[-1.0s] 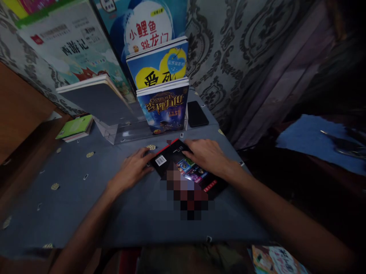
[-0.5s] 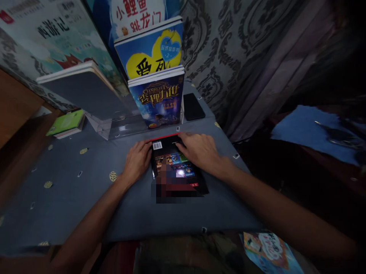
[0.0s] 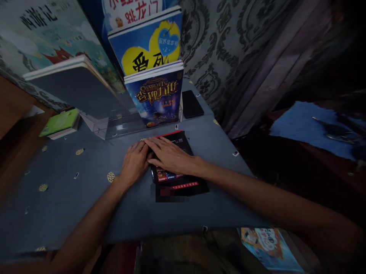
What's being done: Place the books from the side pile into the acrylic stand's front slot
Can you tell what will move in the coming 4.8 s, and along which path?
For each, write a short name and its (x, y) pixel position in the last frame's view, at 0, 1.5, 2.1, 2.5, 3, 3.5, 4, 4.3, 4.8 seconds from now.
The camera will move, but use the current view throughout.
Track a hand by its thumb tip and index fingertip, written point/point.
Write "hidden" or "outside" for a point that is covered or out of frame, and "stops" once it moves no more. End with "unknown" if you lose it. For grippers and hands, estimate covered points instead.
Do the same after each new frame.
red book with black back cover: (178, 164) (176, 162) (175, 164) (176, 162) (172, 151) stops
left hand: (150, 151)/(151, 147) (174, 144)/(179, 137) (196, 184)/(198, 162) (197, 194)/(200, 167) (191, 178)/(195, 155) (189, 175)/(193, 153) (191, 176)/(195, 163) (192, 175)/(192, 164) (186, 171)/(191, 165)
right hand: (147, 161)/(142, 142) (187, 125)/(178, 121) (187, 126)/(178, 121) (186, 126)/(180, 120) (188, 125)/(182, 118) (186, 128)/(180, 125) (185, 129)/(179, 124) (184, 132)/(177, 127) (201, 144)/(190, 146)

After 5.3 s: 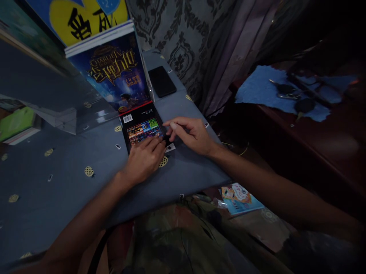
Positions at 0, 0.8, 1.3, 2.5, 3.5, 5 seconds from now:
red book with black back cover: (145, 132) (145, 133) (138, 142) (139, 143) (146, 141) (144, 141)
left hand: (164, 148)/(166, 143) (176, 151)/(172, 136) (155, 161)/(147, 164) (160, 144)/(159, 141) (129, 140)/(126, 135) (135, 152)/(136, 139)
right hand: (169, 123)/(162, 131) (171, 120)/(172, 135) (174, 117)/(173, 134) (168, 127)/(163, 132) (150, 119)/(146, 119) (161, 159)/(154, 141)

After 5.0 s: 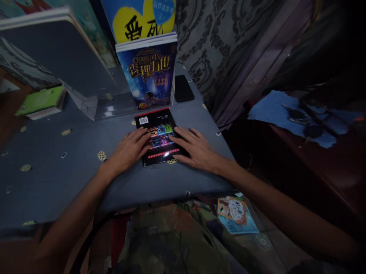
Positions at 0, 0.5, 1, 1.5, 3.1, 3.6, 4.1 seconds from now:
red book with black back cover: (160, 136) (159, 146) (168, 185) (162, 175) (153, 135) (87, 106) outside
left hand: (149, 145)/(152, 134) (157, 175)/(156, 149) (145, 210)/(159, 194) (126, 182)/(141, 162) (119, 127)/(127, 128) (54, 104)/(82, 119) unknown
right hand: (173, 156)/(168, 138) (176, 169)/(170, 151) (194, 198)/(178, 189) (190, 178)/(181, 174) (163, 134)/(160, 115) (115, 117)/(101, 96) (46, 42)/(31, 22)

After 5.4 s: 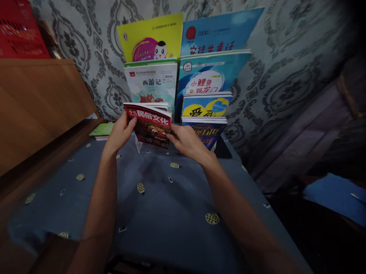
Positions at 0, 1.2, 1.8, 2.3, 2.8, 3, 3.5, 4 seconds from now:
red book with black back cover: (150, 126) (149, 114) (147, 115) (151, 115) (152, 118) stops
left hand: (137, 118)/(140, 113) (132, 109)/(131, 103) (133, 111)/(131, 108) (138, 110)/(136, 111) (139, 114)/(137, 111) (140, 117)/(136, 111) stops
right hand: (168, 136)/(165, 136) (173, 121)/(163, 113) (167, 127)/(162, 107) (166, 127)/(167, 105) (164, 129)/(169, 108) (162, 132)/(167, 113) (161, 133)/(166, 117) (161, 132)/(166, 117)

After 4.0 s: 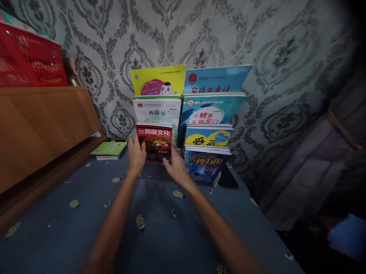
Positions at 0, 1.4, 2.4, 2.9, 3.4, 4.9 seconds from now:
left hand: (142, 142)/(141, 136) (143, 142)/(140, 122) (143, 142)/(143, 123) (142, 143)/(143, 121) (143, 142)/(144, 121) (140, 134)/(139, 128)

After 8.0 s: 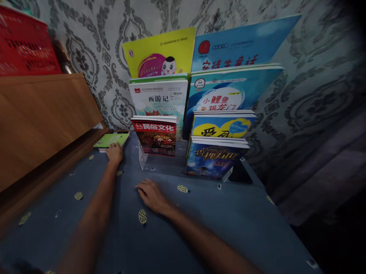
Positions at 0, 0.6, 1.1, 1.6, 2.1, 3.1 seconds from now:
thin lime green book: (112, 140) (112, 158) (112, 185) (122, 187) (144, 203) (246, 246)
left hand: (122, 147)/(120, 145) (117, 171)/(119, 167) (114, 187)/(116, 181) (110, 178)/(110, 173) (130, 190)/(127, 184) (187, 207)/(189, 202)
right hand: (138, 190)/(133, 189) (141, 186)/(134, 185) (145, 184)/(138, 182) (161, 199)/(156, 191) (193, 205)/(185, 194) (211, 219)/(201, 211)

